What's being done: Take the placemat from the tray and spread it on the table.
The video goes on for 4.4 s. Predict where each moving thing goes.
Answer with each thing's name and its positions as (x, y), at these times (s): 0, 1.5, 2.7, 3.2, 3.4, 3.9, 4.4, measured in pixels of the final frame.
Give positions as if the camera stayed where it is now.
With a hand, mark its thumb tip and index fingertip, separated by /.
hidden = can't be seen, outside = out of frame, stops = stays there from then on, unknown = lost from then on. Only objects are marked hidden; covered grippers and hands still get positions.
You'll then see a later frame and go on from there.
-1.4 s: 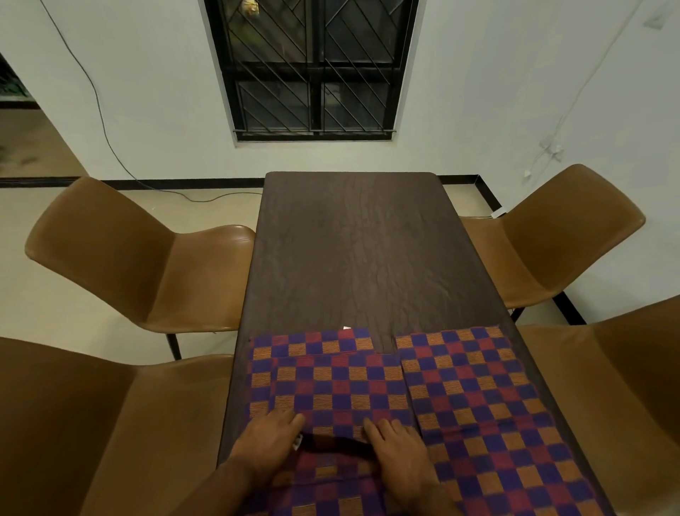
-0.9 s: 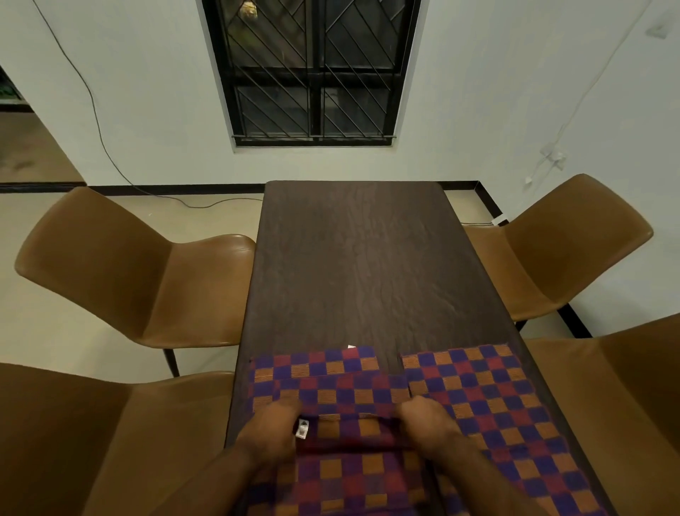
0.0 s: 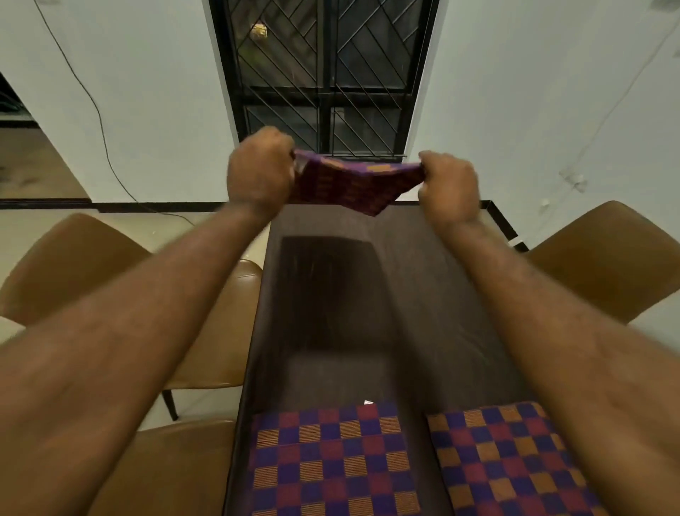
purple and orange checkered placemat: (354, 183) (327, 287) (329, 295) stops
purple and orange checkered placemat: (331, 468) (331, 468) (336, 514) outside (340, 512) (347, 490) (348, 500)
left hand: (299, 149)/(293, 158) (286, 355)/(284, 350) (266, 428)/(263, 421) (270, 417)/(269, 416) (272, 416)/(272, 414) (279, 398)/(278, 402) (303, 382)/(289, 342)
right hand: (434, 180)/(423, 179) (384, 350)/(377, 345) (393, 418)/(392, 388) (393, 421)/(388, 389) (401, 420)/(393, 390) (402, 389)/(405, 364) (391, 392)/(391, 353)

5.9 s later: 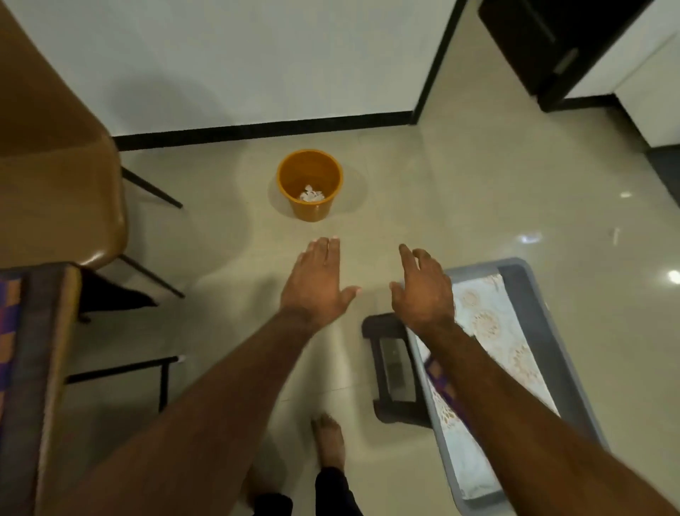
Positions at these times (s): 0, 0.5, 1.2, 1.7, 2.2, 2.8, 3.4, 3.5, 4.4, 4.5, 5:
purple and orange checkered placemat: (441, 383) (491, 378) (493, 381) (510, 350) (302, 245) outside outside outside outside outside outside
left hand: (365, 287)/(339, 239) (463, 369)/(463, 350) (448, 381)/(453, 368) (482, 336)/(479, 335) (273, 223)/(271, 221) outside outside outside outside outside outside
right hand: (400, 287)/(411, 251) (466, 389)/(481, 366) (465, 412)/(478, 385) (515, 362)/(524, 338) (346, 222)/(334, 178) outside outside outside outside outside outside

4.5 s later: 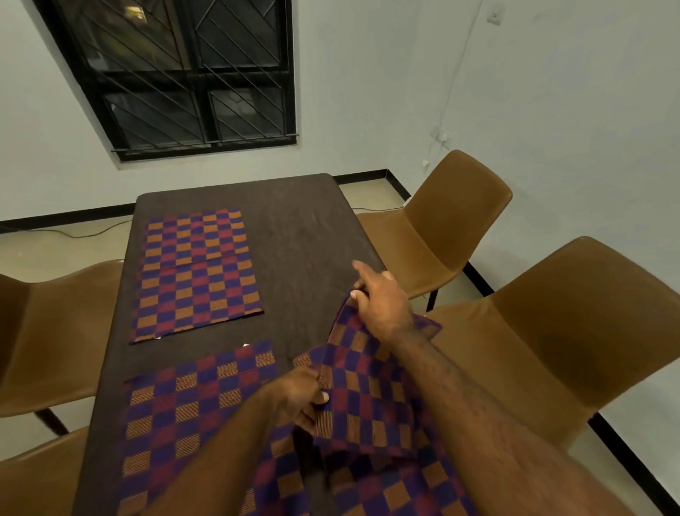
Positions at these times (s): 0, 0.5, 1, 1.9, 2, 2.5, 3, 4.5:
purple and orange checkered placemat: (367, 388) (356, 363) (358, 361) (349, 376) (349, 376) (353, 384) (346, 327) (308, 230)
left hand: (319, 399)/(334, 396) (318, 400)/(329, 399) (317, 370)/(327, 342) (305, 364)/(312, 361) (305, 363)/(315, 358) (300, 361)/(310, 358) (295, 265)/(294, 267) (290, 288)/(292, 288)
right hand: (355, 289)/(354, 259) (314, 378)/(336, 346) (329, 381)/(329, 340) (350, 406)/(343, 382) (347, 414)/(339, 382) (388, 410)/(376, 389) (390, 256)/(386, 261) (361, 278)/(354, 265)

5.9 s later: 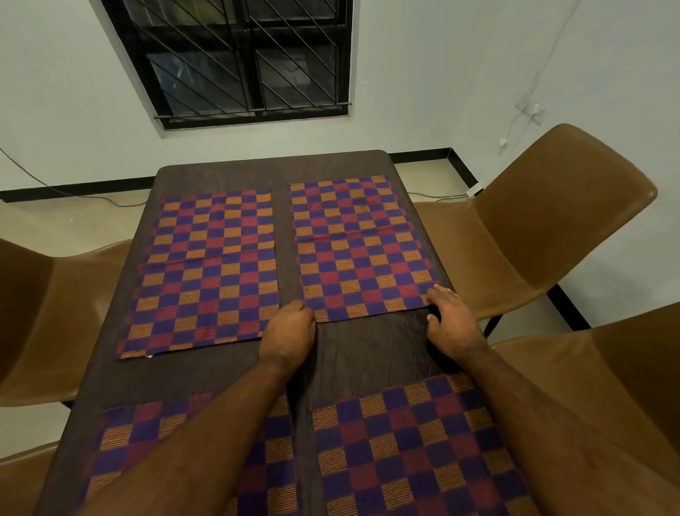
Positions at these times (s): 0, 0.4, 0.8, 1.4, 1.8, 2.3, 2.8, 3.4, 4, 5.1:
purple and orange checkered placemat: (414, 457) (414, 457) (414, 457) outside (434, 498) (439, 509) stops
left hand: (313, 316)/(313, 322) (320, 325)/(317, 328) (338, 397)/(324, 384) (329, 391)/(324, 392) (327, 368)/(324, 372) (305, 434)/(289, 396) outside/(219, 464) outside outside outside
right hand: (431, 317)/(430, 291) (440, 325)/(430, 299) (455, 373)/(445, 336) (476, 369)/(458, 339) (470, 356)/(455, 327) (405, 438)/(412, 398) outside/(358, 495) outside outside outside

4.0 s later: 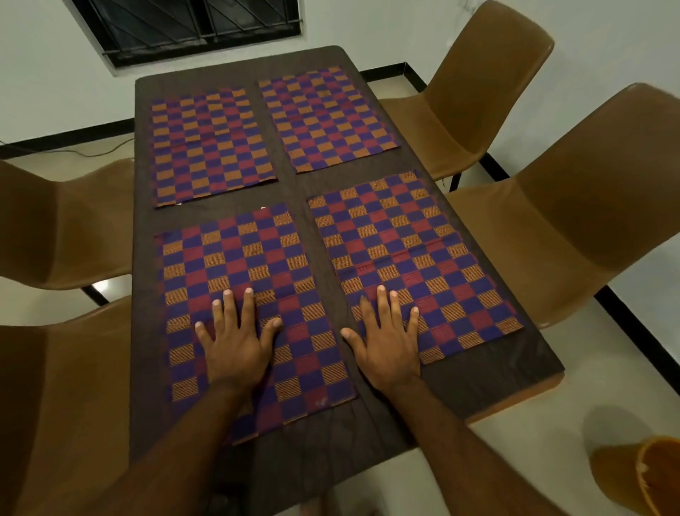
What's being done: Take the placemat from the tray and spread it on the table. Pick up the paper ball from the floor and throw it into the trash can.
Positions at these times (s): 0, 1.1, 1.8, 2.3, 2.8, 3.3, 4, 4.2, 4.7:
left hand: (276, 322)/(248, 294) (365, 268)/(336, 224) (387, 361)/(363, 303) (331, 380)/(284, 323) (101, 459)/(10, 432) outside outside outside outside
right hand: (348, 329)/(368, 301) (427, 313)/(459, 278) (475, 414)/(511, 375) (407, 409)/(422, 355) (191, 446)/(198, 376) outside outside outside outside

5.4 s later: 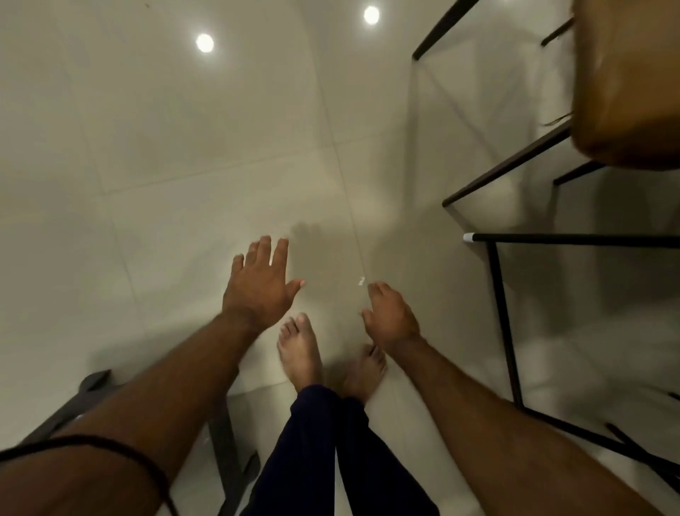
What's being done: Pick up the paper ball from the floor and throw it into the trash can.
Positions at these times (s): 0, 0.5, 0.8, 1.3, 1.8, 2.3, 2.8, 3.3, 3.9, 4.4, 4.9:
small white paper scrap: (361, 281) (365, 285) (367, 287) (370, 291) hidden hidden hidden hidden hidden hidden hidden
left hand: (299, 277)/(277, 240) (258, 287)/(240, 259) (281, 290)/(267, 262) (301, 290)/(288, 265) (322, 312)/(329, 291) (301, 280)/(312, 275) (190, 88)/(225, 86) outside unknown
right hand: (363, 310)/(369, 287) (364, 297)/(353, 286) (360, 298)/(350, 287) (372, 295)/(371, 282) (327, 310)/(336, 291) (317, 275)/(317, 253) (354, 141)/(355, 118) outside unknown

